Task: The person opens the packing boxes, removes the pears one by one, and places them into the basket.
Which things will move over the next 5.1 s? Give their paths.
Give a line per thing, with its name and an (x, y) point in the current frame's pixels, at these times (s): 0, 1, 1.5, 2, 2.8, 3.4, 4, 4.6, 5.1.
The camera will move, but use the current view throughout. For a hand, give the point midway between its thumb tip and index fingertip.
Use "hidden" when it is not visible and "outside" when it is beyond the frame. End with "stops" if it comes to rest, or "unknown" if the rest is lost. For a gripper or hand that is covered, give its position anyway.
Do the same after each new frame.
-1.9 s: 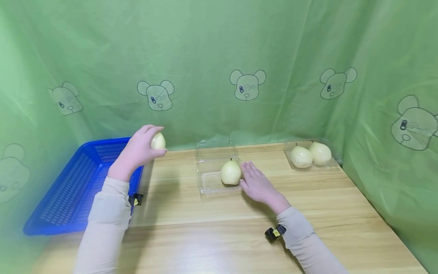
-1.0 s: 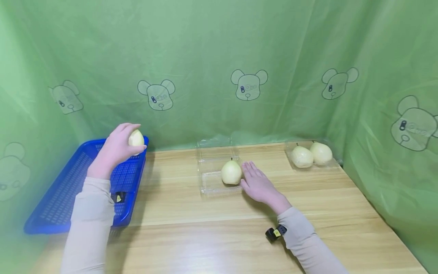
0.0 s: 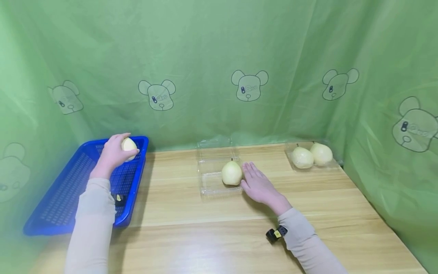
pale yellow pear: (128, 148) (128, 161) (128, 165) stops
left hand: (146, 142) (146, 153) (146, 157) (146, 160) (146, 160) (147, 158) (146, 157) (142, 152) (141, 145)

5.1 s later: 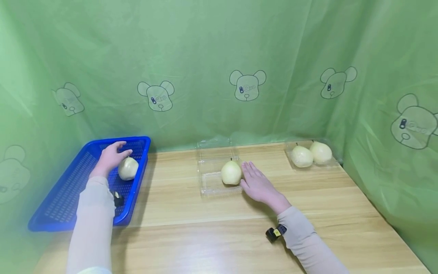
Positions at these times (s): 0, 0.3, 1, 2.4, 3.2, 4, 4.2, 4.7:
left hand: (141, 145) (141, 142) (147, 136) (178, 137) (203, 138) (220, 145) (225, 148) (233, 154)

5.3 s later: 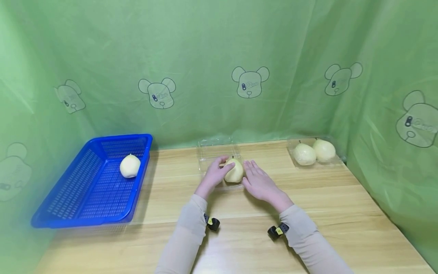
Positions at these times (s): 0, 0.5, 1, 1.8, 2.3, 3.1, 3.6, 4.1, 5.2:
pale yellow pear: (233, 170) (234, 170) (234, 172) (231, 173) (229, 172) (229, 172) (226, 167) (219, 162) (207, 148)
left hand: (242, 159) (244, 163) (245, 165) (242, 165) (240, 166) (241, 165) (238, 161) (232, 155) (220, 143)

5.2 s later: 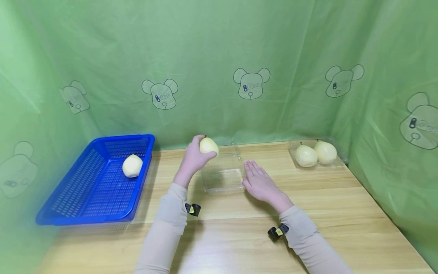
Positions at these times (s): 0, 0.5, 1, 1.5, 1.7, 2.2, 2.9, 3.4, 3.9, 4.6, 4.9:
pale yellow pear: (208, 148) (197, 143) (184, 136) (167, 130) (161, 128) (149, 128) (135, 130) (129, 136) (124, 142) (119, 149) (116, 153)
left hand: (221, 144) (210, 139) (197, 131) (180, 123) (174, 122) (162, 122) (148, 124) (142, 129) (136, 136) (130, 142) (127, 145)

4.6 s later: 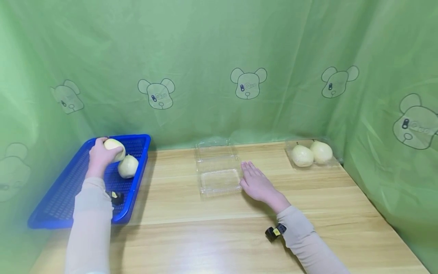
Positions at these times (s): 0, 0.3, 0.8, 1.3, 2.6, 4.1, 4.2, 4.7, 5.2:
pale yellow pear: (114, 150) (111, 154) (108, 159) (108, 166) (108, 171) (104, 172) stops
left hand: (126, 143) (123, 146) (121, 150) (123, 159) (123, 164) (115, 154) (114, 152) (109, 144) (108, 138)

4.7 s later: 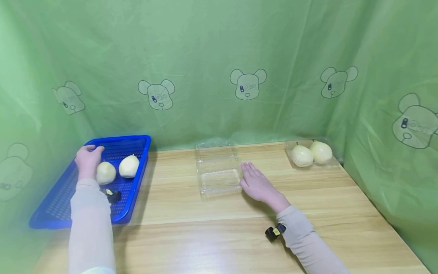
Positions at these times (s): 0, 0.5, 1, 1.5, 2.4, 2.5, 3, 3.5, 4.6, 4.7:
left hand: (110, 145) (109, 138) (112, 132) (121, 126) (148, 129) (153, 130) (169, 132) (181, 137) (213, 160) (214, 162)

